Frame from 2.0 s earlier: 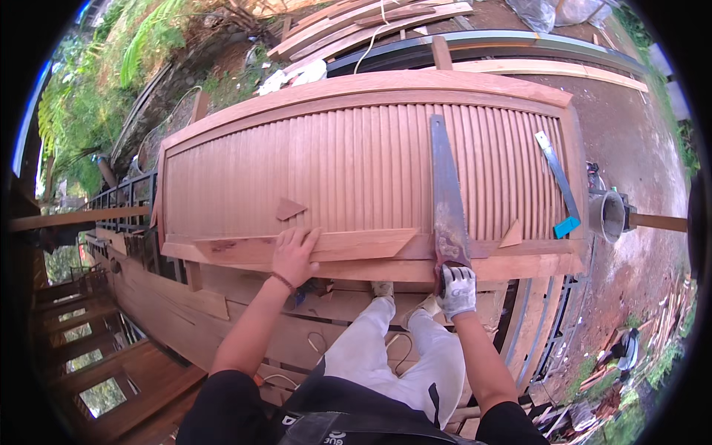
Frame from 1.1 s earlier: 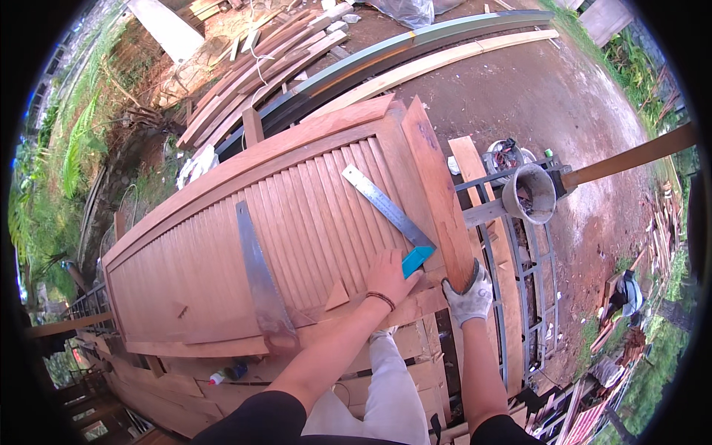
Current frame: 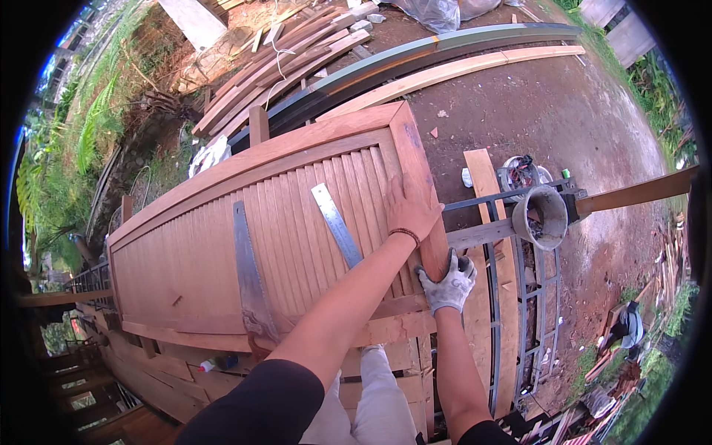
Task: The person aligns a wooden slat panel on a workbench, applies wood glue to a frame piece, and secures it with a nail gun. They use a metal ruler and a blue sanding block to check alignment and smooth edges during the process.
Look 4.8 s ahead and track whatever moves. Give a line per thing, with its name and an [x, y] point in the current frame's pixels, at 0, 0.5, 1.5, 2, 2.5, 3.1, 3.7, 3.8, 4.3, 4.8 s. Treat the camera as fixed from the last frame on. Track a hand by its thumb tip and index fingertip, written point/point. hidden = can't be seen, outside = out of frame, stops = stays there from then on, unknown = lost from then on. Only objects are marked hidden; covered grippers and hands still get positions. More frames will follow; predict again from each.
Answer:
short mitered wooden frame piece: [422, 189] [424, 214] [428, 225] [431, 222] [424, 195] [424, 198] [422, 221] [423, 223] [419, 212] [429, 202]
left hand: [436, 206]/[402, 173] [437, 202]/[401, 168] [440, 197]/[400, 167] [441, 201]/[408, 171] [439, 209]/[408, 180] [441, 210]/[409, 180] [434, 205]/[401, 173] [433, 204]/[400, 172] [424, 212]/[402, 179] [356, 304]/[349, 287]
right hand: [421, 273]/[454, 252] [459, 269]/[454, 264] [461, 287]/[458, 274] [456, 287]/[458, 272] [424, 286]/[457, 252] [428, 282]/[455, 254] [473, 244]/[465, 238] [485, 234]/[477, 224] [424, 253]/[447, 234] [445, 261]/[465, 248]

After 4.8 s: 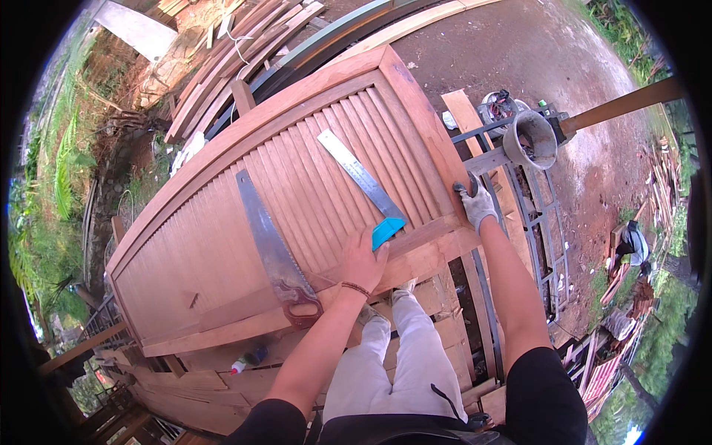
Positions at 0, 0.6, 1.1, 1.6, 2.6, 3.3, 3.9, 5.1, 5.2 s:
short mitered wooden frame piece: [427, 133] [429, 145] [428, 149] [426, 144] stops
metal try square with blue handle: [364, 179] [412, 175] [424, 172] stops
left hand: [383, 244]/[371, 229] [418, 240]/[415, 231] [431, 233]/[428, 224] [432, 237]/[429, 224] [432, 237]/[430, 224] [427, 234]/[425, 223] stops
right hand: [456, 185]/[470, 172] [446, 189]/[457, 176] [444, 193]/[456, 172] stops

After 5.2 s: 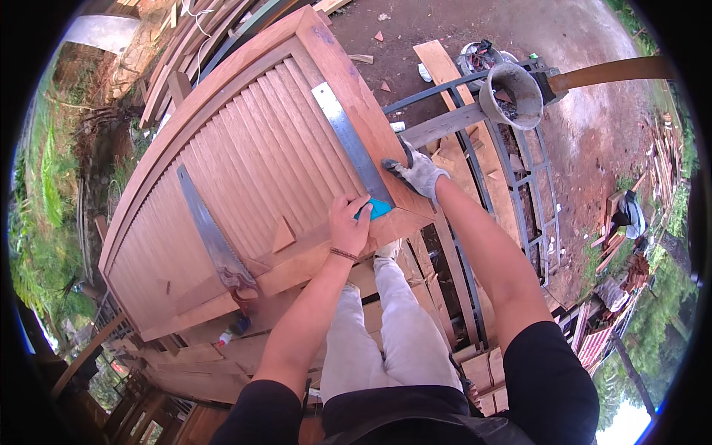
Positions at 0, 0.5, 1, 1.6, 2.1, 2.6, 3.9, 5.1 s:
short mitered wooden frame piece: [360, 109] [363, 111] [361, 105] [358, 97] [357, 89] [378, 155] [361, 100] [359, 109]
metal try square with blue handle: [354, 147] [355, 147] [354, 148] [353, 145] [345, 150] [326, 147] [341, 152] [349, 147]
left hand: [368, 207]/[367, 198] [370, 208]/[369, 200] [370, 208]/[370, 200] [373, 207]/[372, 200] [361, 211]/[358, 204] [385, 209]/[362, 162] [369, 210]/[355, 201] [374, 203]/[365, 200]
right hand: [383, 164]/[399, 139] [384, 168]/[400, 141] [386, 172]/[403, 136] [375, 167]/[405, 126] [378, 169]/[406, 134] [388, 277]/[395, 241] [375, 164]/[402, 121] [388, 153]/[400, 129]

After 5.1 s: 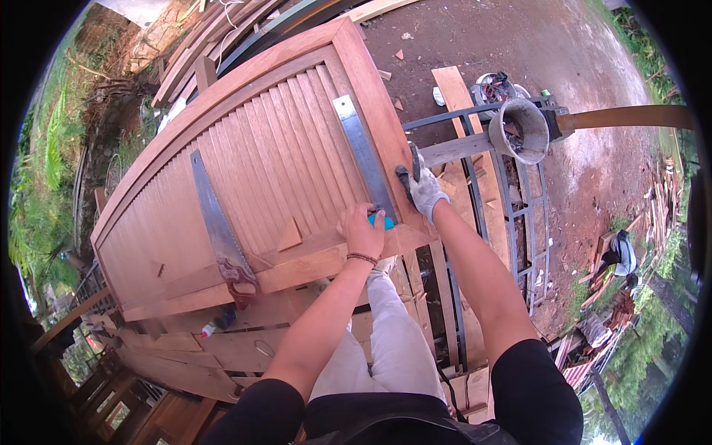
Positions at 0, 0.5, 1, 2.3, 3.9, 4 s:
short mitered wooden frame piece: [380, 125] [388, 127] [380, 122] [387, 126] [382, 107] [378, 108]
right hand: [401, 171]/[416, 150] [405, 173]/[415, 149] [403, 174]/[416, 147] [398, 173]/[417, 148] [381, 174]/[417, 141] [381, 174]/[417, 141]

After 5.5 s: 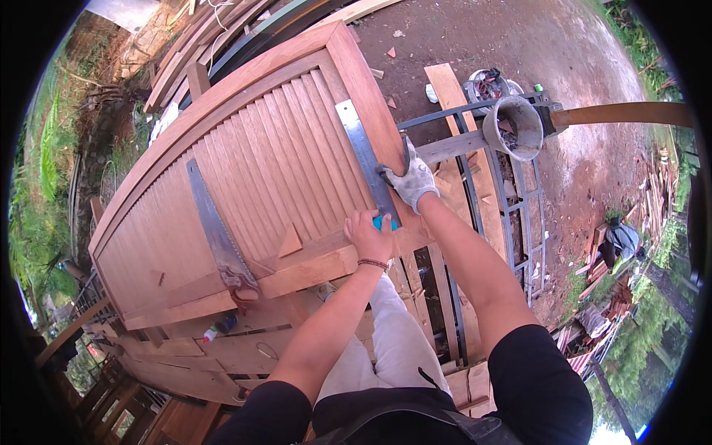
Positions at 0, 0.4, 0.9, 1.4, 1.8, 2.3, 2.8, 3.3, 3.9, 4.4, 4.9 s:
short mitered wooden frame piece: [376, 122] [376, 123] [390, 130] [376, 122] [359, 137] stops
metal try square with blue handle: [368, 161] [368, 160] [368, 164] [318, 178] [315, 193] stops
left hand: [387, 216]/[377, 214] [387, 217]/[376, 215] [378, 216]/[367, 214] [330, 245]/[317, 235] [311, 355]/[306, 349] [285, 350]/[282, 345] [323, 331]/[328, 319] [348, 356]/[351, 354] [309, 356]/[314, 351] [343, 359]/[349, 359] [336, 355]/[341, 350]
right hand: [383, 170]/[410, 138] [388, 164]/[409, 136] [383, 162]/[409, 140] [384, 159]/[412, 135] [437, 259]/[456, 245] [420, 307]/[422, 302] [348, 228]/[351, 219] [328, 227]/[333, 220] [313, 250]/[320, 242] [304, 273]/[313, 266] [303, 263]/[313, 256]

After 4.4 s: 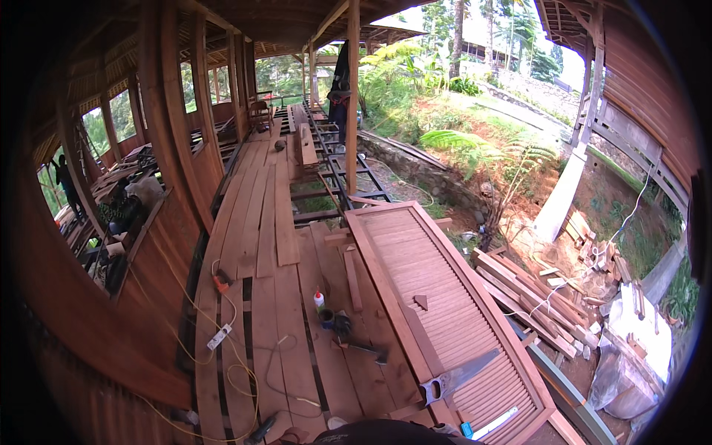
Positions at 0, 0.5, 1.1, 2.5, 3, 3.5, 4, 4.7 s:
left hand: [311, 431]/[303, 433] [330, 430]/[324, 432] [319, 433]/[310, 433] [281, 431]/[283, 434] [265, 406]/[267, 409] [250, 365]/[252, 371] [207, 223]/[220, 223] [268, 151]/[276, 156]
right hand: [427, 419]/[428, 423] [432, 418]/[434, 422] [437, 419]/[439, 425] [317, 323]/[328, 295] [291, 205]/[288, 169] [276, 174]/[279, 151] [321, 319]/[334, 325] [334, 322]/[337, 327]

